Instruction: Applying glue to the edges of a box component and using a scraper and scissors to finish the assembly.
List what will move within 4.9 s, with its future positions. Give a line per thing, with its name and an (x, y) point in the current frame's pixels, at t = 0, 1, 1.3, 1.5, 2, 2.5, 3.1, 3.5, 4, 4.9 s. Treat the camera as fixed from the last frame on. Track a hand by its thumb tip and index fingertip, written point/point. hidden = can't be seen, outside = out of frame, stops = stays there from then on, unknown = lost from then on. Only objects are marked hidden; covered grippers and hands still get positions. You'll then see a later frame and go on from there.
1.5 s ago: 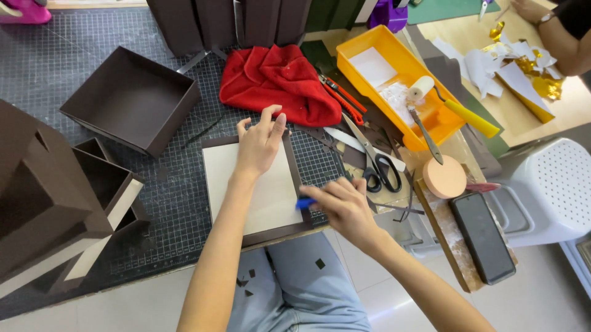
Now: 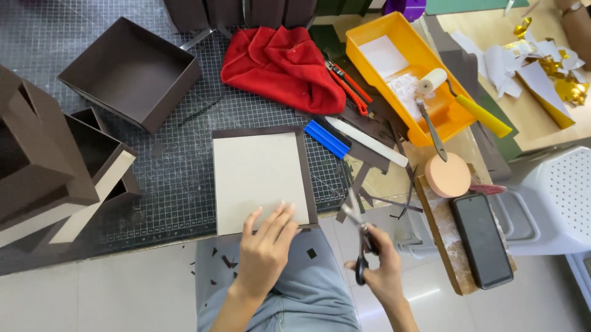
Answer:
brown box with cream base: (261, 183) (260, 176) (259, 177) (256, 178) (249, 180) (248, 178) (266, 178) (247, 159) (269, 186) (268, 176)
black-handled scissors: (360, 232) (346, 234) (360, 193) (324, 182) (258, 186) (256, 179) (297, 106) (378, 161) (363, 229) (349, 236)
left hand: (295, 223)/(295, 226) (296, 214)/(291, 217) (296, 216)/(294, 208) (300, 218)/(295, 217) (299, 218)/(295, 213) (299, 219)/(294, 213) (264, 139)/(271, 123) (197, 159)/(193, 146) (299, 261)/(302, 247) (301, 214)/(297, 217)
right hand: (344, 265)/(368, 227) (355, 248)/(352, 234) (346, 229)/(358, 195) (335, 214)/(322, 171) (301, 168)/(255, 183) (292, 160)/(257, 176) (309, 144)/(300, 96) (368, 194)/(379, 151) (347, 257)/(366, 217) (345, 250)/(354, 236)

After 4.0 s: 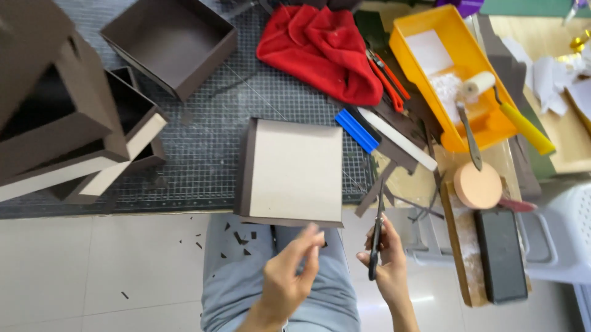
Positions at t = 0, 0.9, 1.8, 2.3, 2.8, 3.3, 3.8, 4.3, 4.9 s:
brown box with cream base: (293, 172) (294, 161) (286, 165) (285, 168) (293, 163) (309, 161) (294, 145) (294, 141) (297, 139)
black-handled scissors: (378, 229) (361, 233) (309, 170) (296, 167) (329, 104) (373, 152) stops
glue brush: (468, 135) (468, 135) (468, 135) (468, 135) (468, 135) (468, 135) (496, 101) (482, 77) (472, 130)
left hand: (314, 250)/(319, 237) (321, 204)/(316, 207) (326, 208)/(324, 208) (327, 208)/(322, 208) (305, 211)/(313, 208) (327, 211)/(330, 210) (344, 192)/(340, 178) (324, 185)/(363, 148) (319, 207)/(313, 186)
right hand: (358, 254)/(382, 217) (355, 247)/(367, 234) (345, 178)/(309, 170) (325, 160)/(284, 171) (366, 133)/(322, 99) (399, 155)/(395, 140) (486, 95)/(486, 100) (464, 79)/(459, 88) (443, 125)/(452, 132)

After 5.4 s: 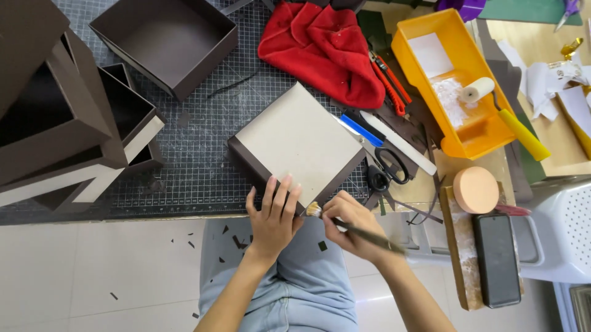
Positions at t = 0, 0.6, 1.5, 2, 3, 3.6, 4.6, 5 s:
glue brush: (356, 231) (414, 188) (409, 163) (402, 181) (371, 195) (370, 219) (428, 168) (403, 153)
right hand: (320, 219)/(324, 222) (372, 173)/(373, 178) (375, 158)/(376, 162) (359, 170)/(358, 174) (356, 188)/(354, 191) (350, 212)/(348, 209) (381, 156)/(381, 162) (360, 156)/(364, 165)

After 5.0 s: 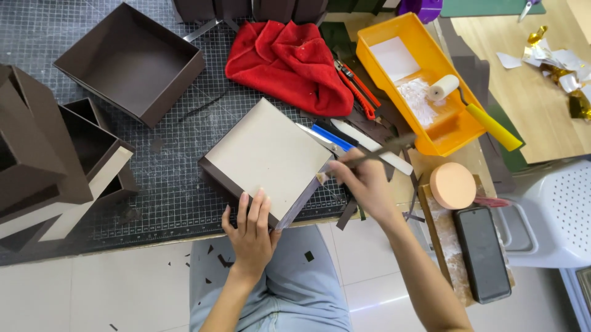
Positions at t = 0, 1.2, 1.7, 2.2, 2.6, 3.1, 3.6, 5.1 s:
brown box with cream base: (267, 161) (265, 164) (238, 183) (273, 163) stops
glue brush: (368, 157) (446, 83) (437, 73) (436, 133) (341, 242) (367, 219) (388, 188) (332, 245)
left hand: (281, 227)/(270, 200) (222, 128)/(215, 142) (206, 221)/(213, 229) (353, 221)/(359, 209) (284, 226)/(267, 195) (284, 228)/(268, 194) (285, 230)/(268, 194) (285, 218)/(267, 196)
right hand: (328, 164)/(333, 172) (431, 78)/(427, 93) (420, 69)/(415, 75) (402, 116)/(403, 126) (300, 232)/(301, 231) (328, 203)/(330, 214) (351, 172)/(347, 178) (297, 237)/(295, 244)

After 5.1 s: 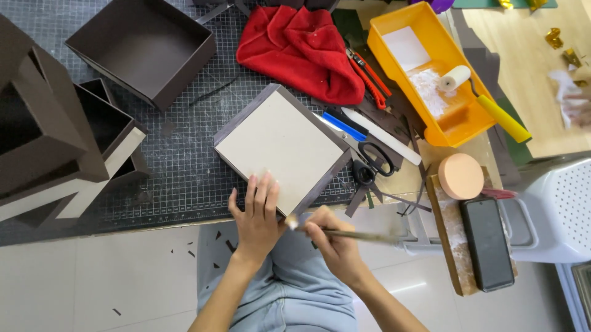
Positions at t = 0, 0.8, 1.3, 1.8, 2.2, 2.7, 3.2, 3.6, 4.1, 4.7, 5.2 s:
brown box with cream base: (281, 150) (281, 151) (281, 150) (281, 150) (282, 151) (281, 150) (281, 149) (281, 150) (282, 148) (276, 145) (262, 163)
blue plastic scraper: (344, 126) (344, 126) (344, 126) (344, 126) (344, 126) (344, 126) (344, 126) (344, 126) (344, 126) (342, 124) (330, 155)
glue brush: (342, 233) (383, 180) (385, 182) (402, 176) (400, 159) (405, 163) (373, 183) (384, 167) (468, 116) (454, 127) (454, 127)
left hand: (294, 207)/(278, 184) (299, 215)/(274, 188) (299, 214)/(275, 187) (298, 214)/(274, 187) (298, 217)/(275, 187) (298, 214)/(275, 187) (301, 209)/(275, 186) (300, 206)/(277, 186) (306, 217)/(285, 186) (320, 124)/(320, 109) (306, 123)/(297, 129)
right hand: (307, 225)/(305, 232) (350, 174)/(348, 182) (352, 175)/(348, 183) (370, 158)/(365, 162) (375, 147)/(371, 153) (378, 155)/(370, 163) (350, 172)/(349, 178) (358, 162)/(354, 169) (462, 109)/(453, 101) (341, 125)/(347, 105) (325, 156)/(339, 138)

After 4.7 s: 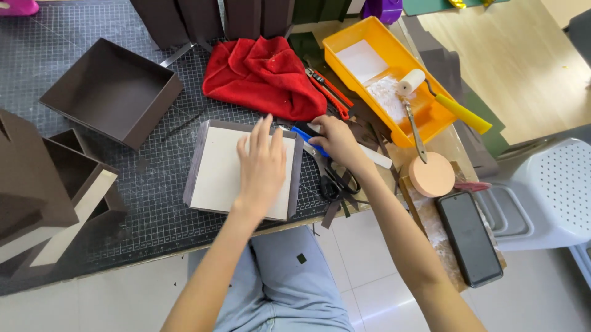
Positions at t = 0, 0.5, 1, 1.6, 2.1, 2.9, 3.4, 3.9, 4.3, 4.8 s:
brown box with cream base: (243, 171) (232, 189) (226, 193) (230, 192) (230, 191) (237, 177) stops
blue plastic scraper: (309, 141) (297, 173) (288, 167) (269, 212) (280, 129) (267, 126) (273, 124) (265, 171) (283, 164) (273, 195)
left hand: (282, 145)/(280, 131) (269, 146)/(264, 152) (267, 147)/(265, 153) (270, 147)/(267, 153) (265, 143)/(262, 149) (278, 153)/(254, 105) (259, 151)/(247, 102) (255, 123)/(248, 108) (278, 134)/(268, 122) (270, 129)/(268, 124)
right hand: (309, 142)/(312, 123) (292, 175)/(305, 156) (291, 175)/(302, 147) (280, 221)/(273, 195) (284, 136)/(284, 110) (276, 134)/(269, 109) (280, 131)/(275, 105) (277, 183)/(266, 159) (289, 169)/(284, 144) (287, 200)/(275, 186)

